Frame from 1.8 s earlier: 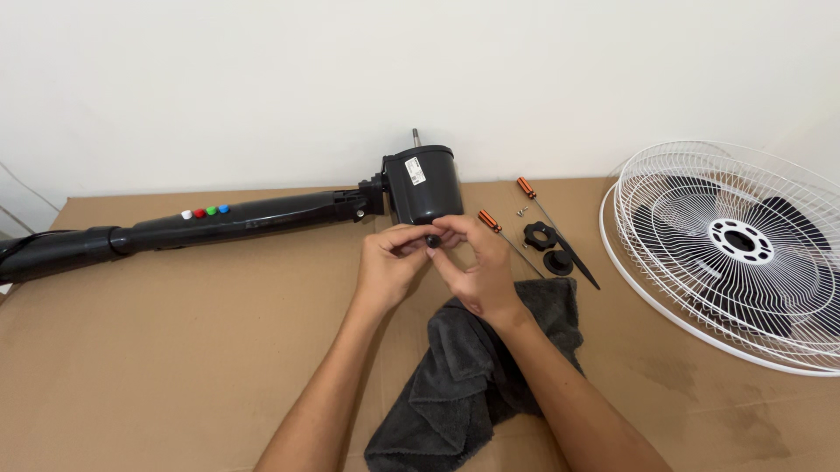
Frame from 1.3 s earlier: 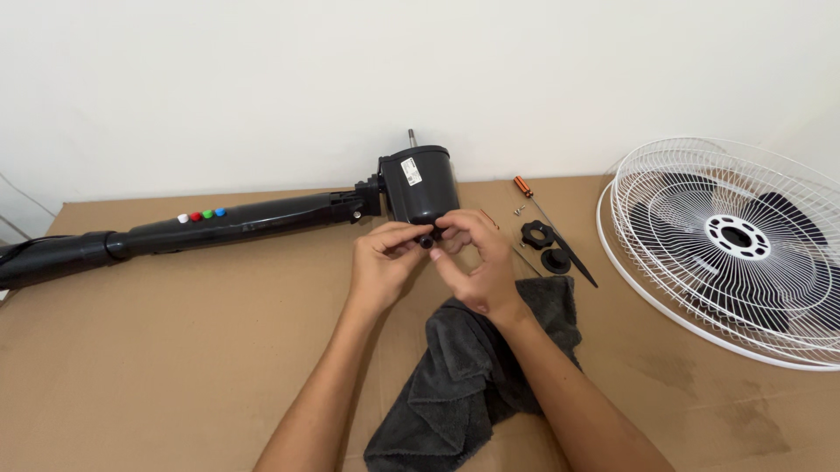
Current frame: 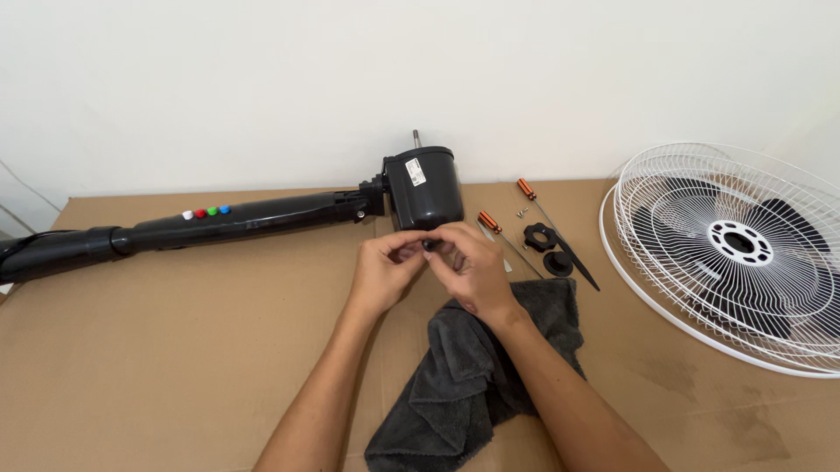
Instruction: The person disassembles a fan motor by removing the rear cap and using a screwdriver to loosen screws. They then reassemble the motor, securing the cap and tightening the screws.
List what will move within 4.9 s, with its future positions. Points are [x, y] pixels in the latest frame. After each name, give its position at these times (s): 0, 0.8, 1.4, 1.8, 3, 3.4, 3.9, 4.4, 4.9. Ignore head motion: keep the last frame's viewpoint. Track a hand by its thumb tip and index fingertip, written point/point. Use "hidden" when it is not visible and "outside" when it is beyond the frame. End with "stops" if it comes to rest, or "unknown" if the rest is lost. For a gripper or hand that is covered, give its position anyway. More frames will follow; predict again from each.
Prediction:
small black plastic oscillation knob: [428, 245] [430, 243] [438, 248] [447, 250] [444, 249] [443, 249] [442, 254] [439, 247] [436, 243]
orange and black handled screwdriver: [507, 240] [504, 240] [543, 182] [528, 184] [496, 227] stops
orange and black handled screwdriver: [541, 208] [541, 208] [541, 208] [541, 208] [541, 206] [534, 209] [544, 166] [506, 188] [473, 226]
left hand: [426, 253]/[430, 235] [436, 253]/[437, 237] [445, 260]/[441, 246] [450, 263]/[450, 246] [449, 259]/[449, 244] [446, 261]/[446, 246] [444, 262]/[448, 245] [441, 255]/[444, 239] [440, 248]/[440, 234]
right hand: [431, 254]/[431, 235] [512, 254]/[515, 252] [537, 188]/[532, 189] [523, 188]/[520, 188] [552, 221]/[550, 218] [552, 226]/[552, 224] [553, 196]/[553, 200] [473, 221]/[478, 213] [452, 239]/[448, 234]

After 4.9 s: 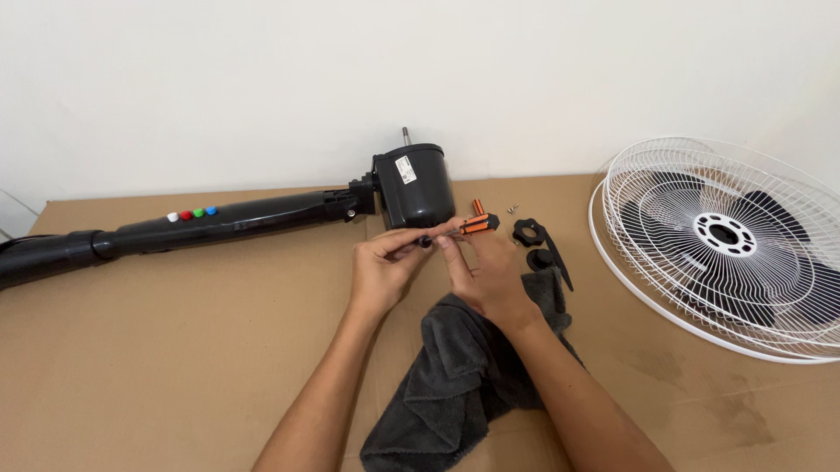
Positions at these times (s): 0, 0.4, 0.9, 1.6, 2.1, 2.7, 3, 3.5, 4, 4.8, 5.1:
small black plastic oscillation knob: [425, 241] [423, 241] [428, 239] [432, 236] [431, 237] [417, 230] [420, 231] [423, 232] [427, 233] [474, 212] [476, 210]
orange and black handled screwdriver: [462, 229] [456, 236] [450, 217] [496, 180] [496, 191] [448, 237] [447, 240] [475, 266] [494, 264] [535, 255] [539, 255]
left hand: [429, 247]/[429, 232] [424, 247]/[426, 231] [432, 248]/[432, 228] [438, 243]/[437, 225] [441, 244]/[437, 227] [424, 227]/[420, 226] [417, 226]/[414, 234] [419, 235]/[422, 241] [422, 231]/[430, 250] [364, 236]/[354, 168] [373, 213]/[352, 187]
right hand: [442, 237]/[437, 232] [440, 239]/[434, 232] [439, 233]/[443, 217] [456, 215]/[459, 197] [456, 218]/[464, 202] [441, 237]/[442, 228] [437, 240]/[433, 218] [431, 251]/[424, 222] [431, 240]/[433, 222] [482, 221]/[483, 215] [482, 216]/[486, 209]

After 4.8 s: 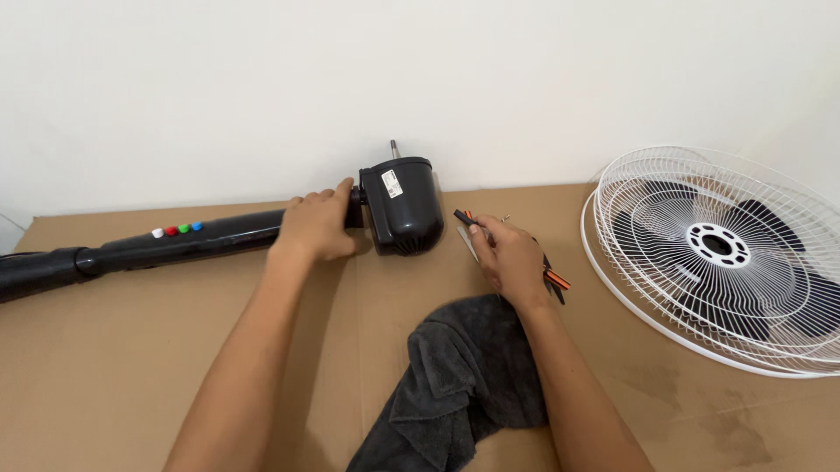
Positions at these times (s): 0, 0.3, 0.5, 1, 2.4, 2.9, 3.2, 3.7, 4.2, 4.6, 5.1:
black stand fan body with motor and pole: [247, 231] [249, 230] [232, 226] [162, 227] [120, 247] [124, 245] [121, 244] [158, 244] [203, 242] [216, 236] [219, 235]
small black plastic oscillation knob: [466, 219] [468, 217] [465, 214] [429, 123] [391, 239] [394, 240] [390, 242] [410, 236] [430, 247] stops
orange and black handled screwdriver: [528, 261] [531, 261] [538, 255] hidden [522, 258] [535, 246] [531, 228] [528, 224] [516, 235] [500, 246] [500, 243]
left hand: [358, 245]/[347, 178] [367, 222]/[345, 196] [363, 212]/[330, 185] [308, 182]/[275, 154] [254, 217]/[219, 164] [265, 217]/[225, 164] [271, 218]/[229, 165] [298, 213]/[268, 165] [326, 226]/[315, 188] [335, 228]/[325, 194] [342, 231]/[326, 198]
right hand: [474, 228]/[475, 222] [473, 223]/[478, 217] [478, 226]/[479, 217] [432, 143]/[413, 145] [409, 253]/[418, 240] [412, 258]/[433, 248] [410, 253]/[427, 244] [423, 249]/[438, 239] [433, 256]/[434, 243] [447, 254]/[452, 245] [444, 252]/[451, 248]

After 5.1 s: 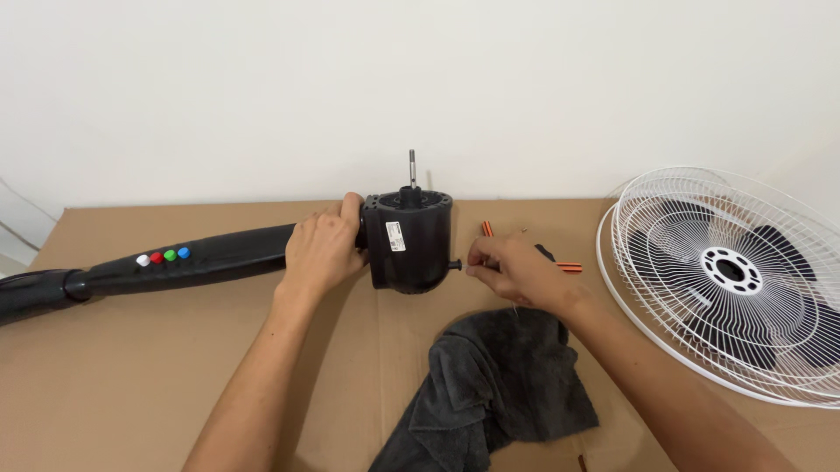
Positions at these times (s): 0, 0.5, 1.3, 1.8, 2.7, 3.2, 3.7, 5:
orange and black handled screwdriver: [530, 266] [525, 263] [522, 251] [521, 263] [522, 264] [512, 266] [516, 268] [514, 278]
right hand: [471, 273]/[477, 268] [466, 268]/[468, 266] [467, 265]/[467, 262] [468, 269]/[464, 263] [481, 272]/[483, 265] [494, 274]/[495, 266] [517, 279]/[508, 265] [515, 284]/[514, 280]

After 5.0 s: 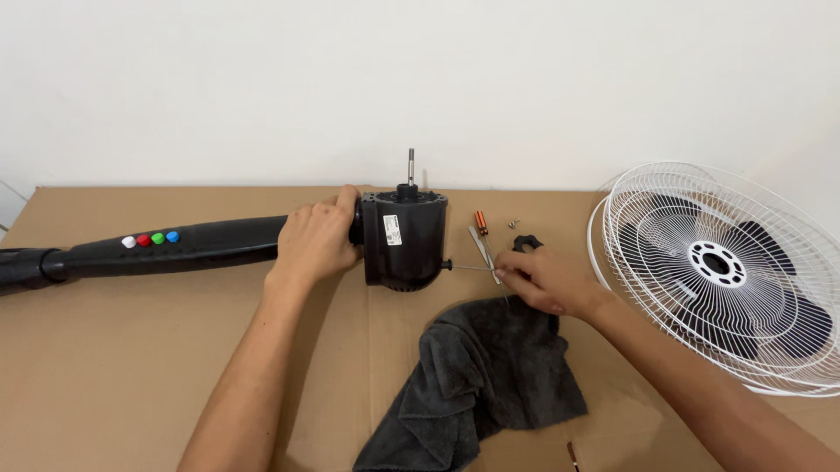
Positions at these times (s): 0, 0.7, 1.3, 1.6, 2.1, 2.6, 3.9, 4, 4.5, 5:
orange and black handled screwdriver: [503, 271] [501, 272] [501, 269] [502, 258] [508, 264] [511, 251] [515, 234] stops
left hand: [358, 244]/[346, 206] [362, 248]/[346, 206] [360, 247]/[346, 206] [359, 246]/[346, 206] [361, 247]/[348, 203] [360, 245]/[349, 197] [358, 250]/[322, 218] stops
right hand: [503, 277]/[502, 273] [500, 277]/[501, 279] [495, 276]/[495, 273] [505, 265]/[495, 256] [513, 268]/[510, 264] [533, 251]/[523, 226] [543, 224]/[534, 228] [545, 226]/[536, 231] [551, 217]/[545, 243] [540, 228]/[537, 232]

